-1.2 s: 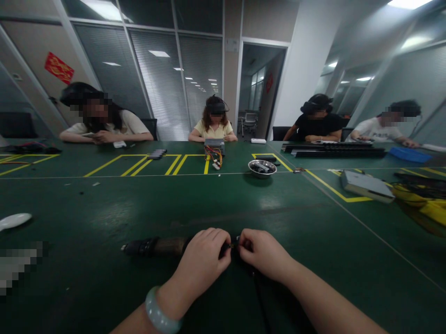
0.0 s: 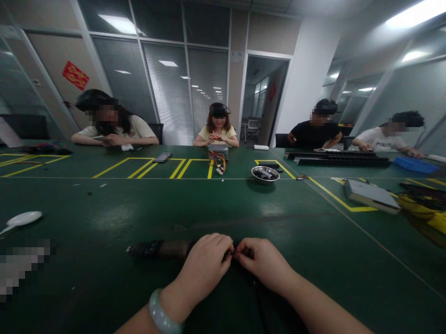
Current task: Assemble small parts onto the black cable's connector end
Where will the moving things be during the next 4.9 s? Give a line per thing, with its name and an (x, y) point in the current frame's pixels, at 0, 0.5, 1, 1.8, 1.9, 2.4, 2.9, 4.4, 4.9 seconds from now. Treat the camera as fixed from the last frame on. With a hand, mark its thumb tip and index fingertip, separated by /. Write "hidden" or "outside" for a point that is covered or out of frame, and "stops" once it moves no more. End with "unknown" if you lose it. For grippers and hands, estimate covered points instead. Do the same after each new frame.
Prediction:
black cable's connector end with small metal fitting: (233, 253) (234, 254) (235, 249) (236, 244) (237, 244) (237, 244) (235, 246) (238, 245) (238, 245)
left hand: (226, 256)/(231, 255) (226, 257)/(233, 255) (227, 252)/(233, 250) (232, 249)/(235, 243) stops
right hand: (239, 257)/(237, 259) (241, 256)/(239, 258) (241, 252)/(239, 254) stops

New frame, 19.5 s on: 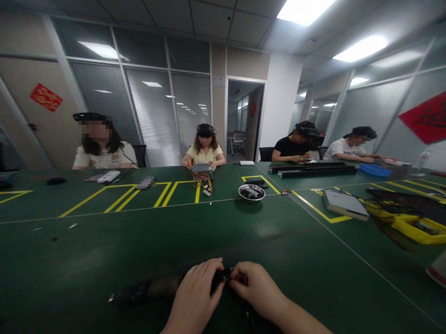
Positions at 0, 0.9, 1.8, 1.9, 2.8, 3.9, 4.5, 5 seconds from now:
left hand: (216, 283)/(223, 274) (216, 285)/(224, 283) stops

